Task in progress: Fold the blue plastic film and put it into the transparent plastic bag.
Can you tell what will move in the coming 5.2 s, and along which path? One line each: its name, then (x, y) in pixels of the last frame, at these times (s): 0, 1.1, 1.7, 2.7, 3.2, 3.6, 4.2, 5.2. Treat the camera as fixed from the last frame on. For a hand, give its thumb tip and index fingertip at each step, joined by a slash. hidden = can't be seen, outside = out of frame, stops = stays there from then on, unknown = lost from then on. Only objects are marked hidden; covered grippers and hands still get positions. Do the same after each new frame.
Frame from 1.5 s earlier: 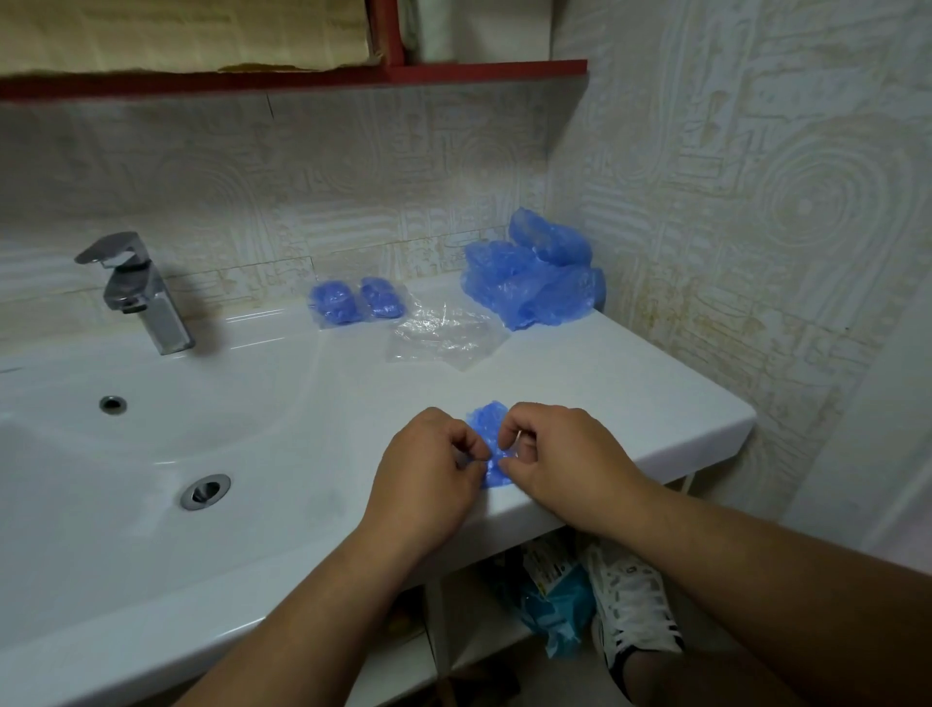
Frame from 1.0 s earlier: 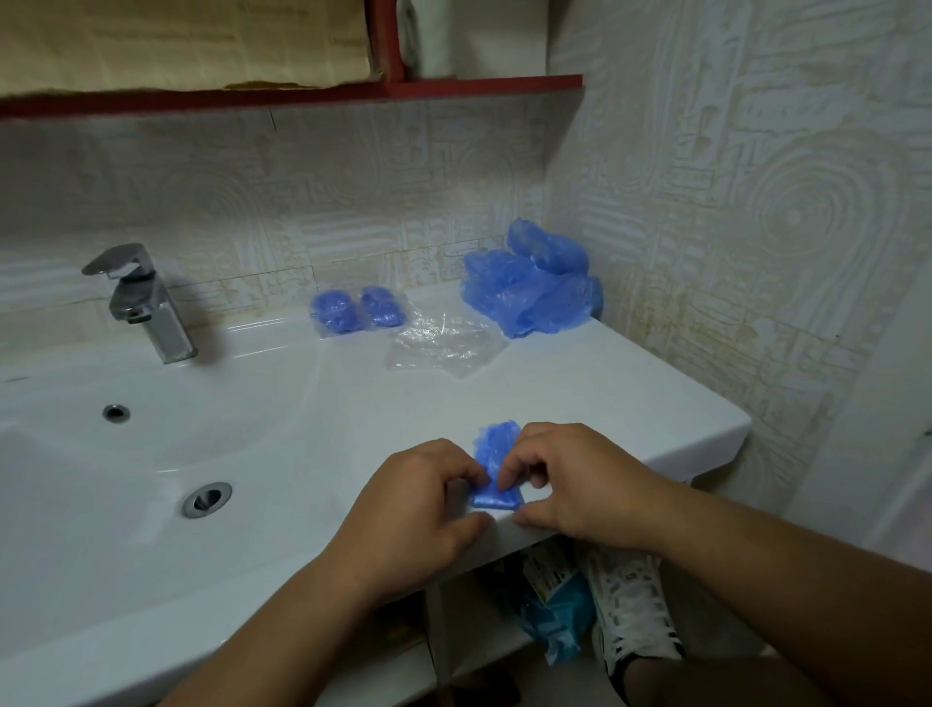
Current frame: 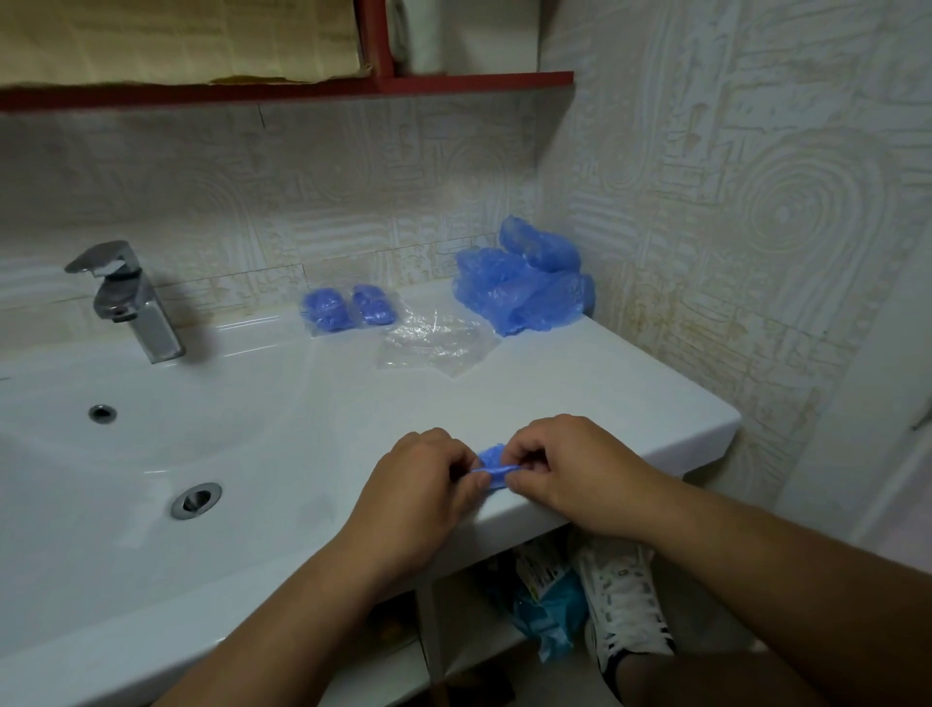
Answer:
blue plastic film: (495, 466) (467, 453) (488, 437) (465, 404) (472, 437) (485, 455) (476, 406) (437, 433)
transparent plastic bag: (435, 343) (435, 343) (442, 329) (431, 373) (446, 402) (431, 399) (426, 426) (467, 440)
left hand: (490, 469)/(482, 475) (461, 381)/(466, 356) (473, 374)/(470, 347) (417, 386)/(428, 394) (444, 415)/(446, 413) (469, 438)/(468, 435) (509, 467)/(517, 467) (426, 479)/(441, 360)
right hand: (498, 473)/(495, 469) (493, 465)/(488, 467) (484, 410)/(485, 414) (470, 379)/(455, 369) (472, 412)/(453, 398) (488, 437)/(465, 420) (486, 394)/(499, 405) (483, 523)/(438, 428)

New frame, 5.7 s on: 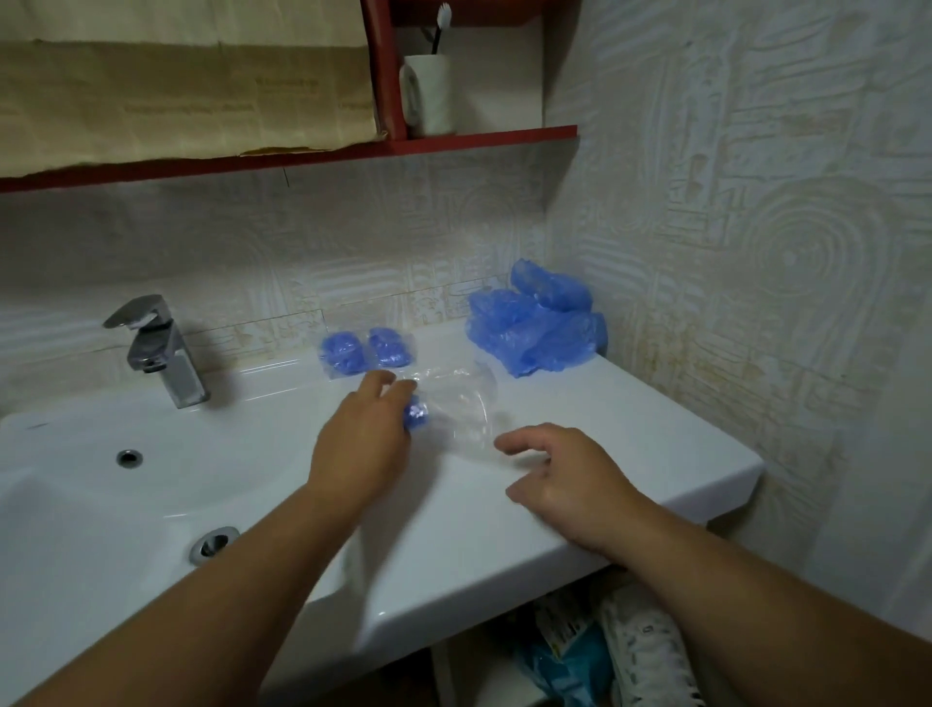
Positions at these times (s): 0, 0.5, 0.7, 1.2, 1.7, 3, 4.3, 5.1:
transparent plastic bag: (449, 413) (422, 418) stops
blue plastic film: (553, 343) (553, 343) (555, 335) (513, 370) (530, 447) (475, 497) (479, 569) (504, 559)
left hand: (406, 416)/(412, 379) (529, 372)/(525, 335) (527, 376)/(524, 359) (438, 391)/(439, 382) (381, 436)/(404, 464) (431, 452)/(410, 414) (422, 418)/(427, 411) (431, 457)/(416, 465)
right hand: (515, 488)/(494, 442) (557, 446)/(547, 422) (561, 444)/(549, 423) (557, 376)/(523, 406) (577, 412)/(565, 394) (516, 506)/(496, 481) (487, 520)/(485, 466) (536, 472)/(512, 474)

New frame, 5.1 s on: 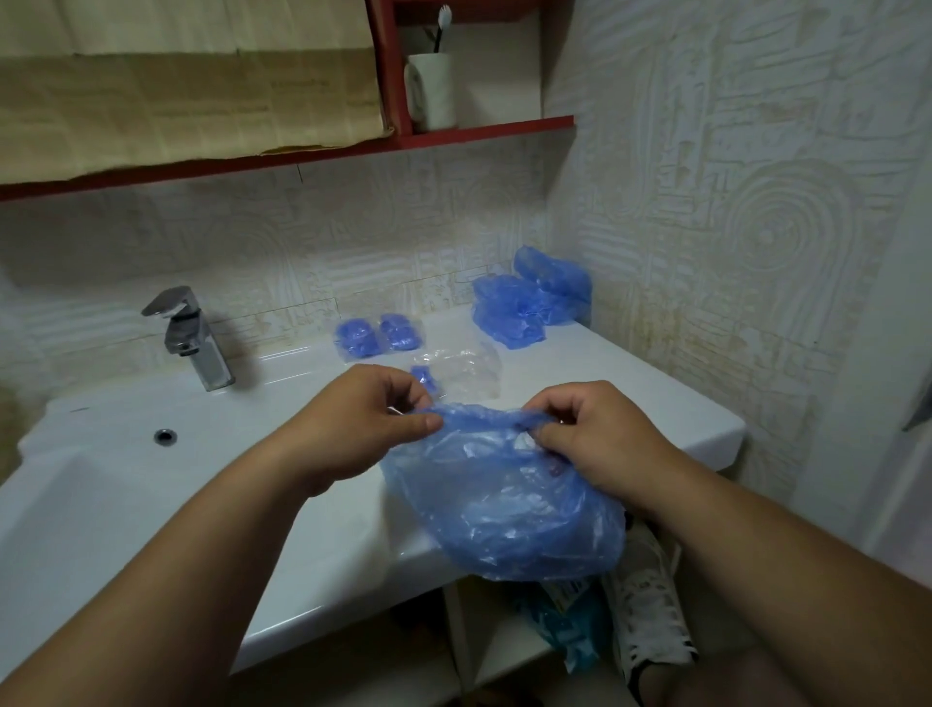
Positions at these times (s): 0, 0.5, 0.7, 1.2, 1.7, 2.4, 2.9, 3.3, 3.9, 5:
blue plastic film: (504, 493) (490, 513) (501, 504) (510, 485) (493, 423) (496, 465) (485, 444) (489, 444) (490, 436) (498, 455)
left hand: (441, 418)/(428, 425) (435, 420)/(429, 386) (448, 416)/(450, 369) (493, 422)/(466, 327) (452, 444)/(460, 453) (470, 520)/(482, 491) (467, 462)/(464, 496) (428, 438)/(426, 467) (417, 430)/(419, 469) (510, 448)/(500, 403)
right hand: (533, 430)/(512, 431) (509, 499)/(514, 488) (515, 499)/(522, 477) (504, 451)/(509, 457) (547, 379)/(535, 380) (537, 400)/(542, 396) (528, 493)/(503, 452) (539, 438)/(532, 440) (548, 438)/(528, 415) (524, 416)/(523, 412)

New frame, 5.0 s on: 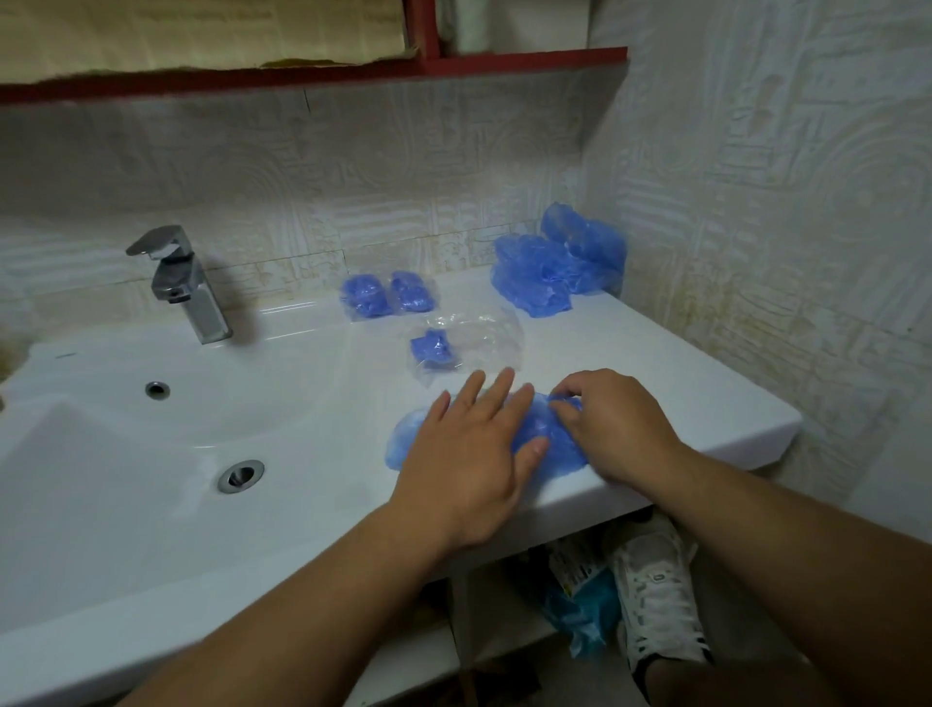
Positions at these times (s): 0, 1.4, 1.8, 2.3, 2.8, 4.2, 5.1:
blue plastic film: (521, 436) (491, 431) (537, 453) (538, 445) (533, 431) (493, 427) (527, 449)
left hand: (541, 431)/(529, 378) (485, 423)/(430, 386) (541, 517)/(529, 454) (539, 497)/(526, 451) (495, 439)/(492, 452) (536, 490)/(519, 413) (518, 477)/(521, 433)
right hand: (553, 393)/(550, 389) (508, 437)/(519, 385) (559, 530)/(538, 400) (584, 456)/(548, 417) (579, 429)/(562, 410) (486, 441)/(472, 393) (542, 483)/(536, 416)

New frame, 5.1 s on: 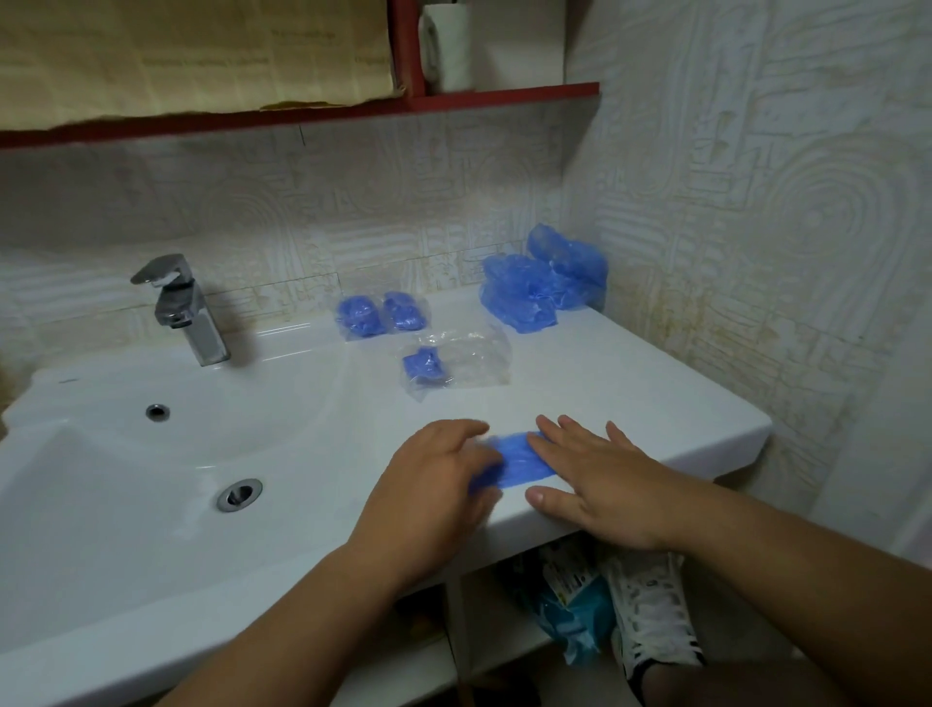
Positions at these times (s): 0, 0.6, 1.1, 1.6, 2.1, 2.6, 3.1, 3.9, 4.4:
blue plastic film: (513, 458) (514, 453) (501, 452) (467, 455) (527, 446) (518, 452) (492, 459) (519, 461) (516, 440)
left hand: (505, 484)/(507, 442) (489, 466)/(483, 462) (448, 436)/(440, 445) (361, 453)/(363, 454) (528, 507)/(524, 429) (525, 530)/(513, 432) (465, 445)/(484, 419) (518, 462)/(524, 451) (514, 452)/(524, 462)
right hand: (527, 489)/(521, 426) (556, 444)/(543, 431) (544, 419)/(543, 424) (540, 419)/(539, 422) (557, 412)/(547, 401) (511, 496)/(523, 422) (532, 467)/(525, 415) (541, 487)/(517, 456) (514, 485)/(535, 494)

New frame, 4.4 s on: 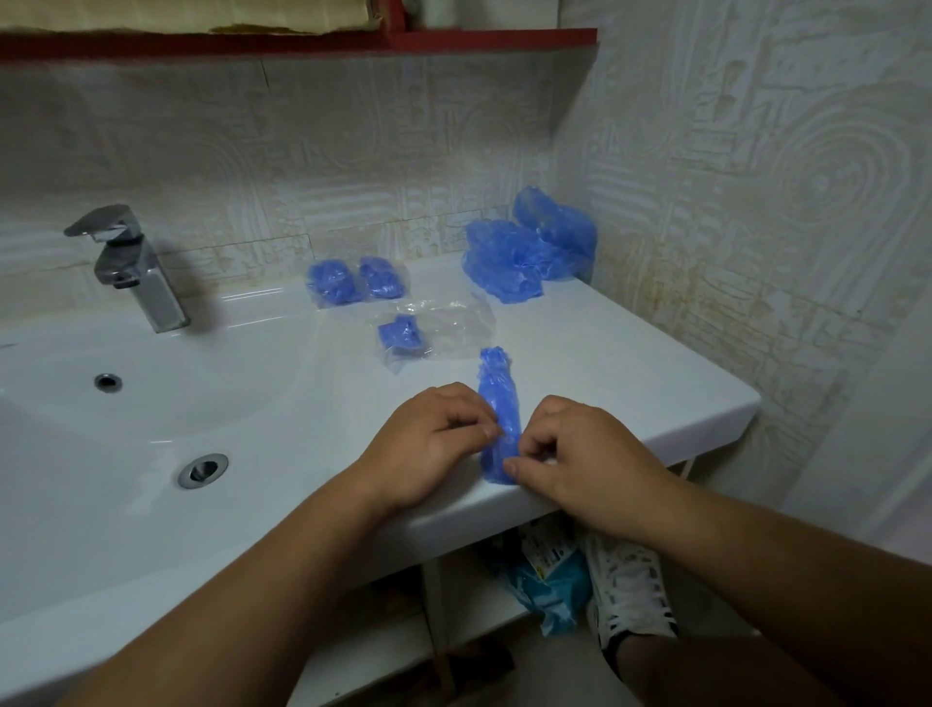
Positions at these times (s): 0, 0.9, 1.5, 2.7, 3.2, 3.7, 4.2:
blue plastic film: (499, 415) (500, 411) (501, 413) (501, 423) (499, 423) (499, 439) (493, 432)
left hand: (497, 428)/(507, 438) (507, 443)/(503, 454) (501, 446)/(503, 453) (497, 452)/(505, 458) (493, 437)/(486, 434) (493, 480)/(506, 467) (490, 435)/(470, 444)
right hand: (497, 463)/(518, 472) (507, 448)/(508, 459) (509, 485)/(494, 440) (503, 481)/(493, 459) (508, 438)/(509, 442) (510, 473)/(500, 463) (500, 442)/(501, 445)

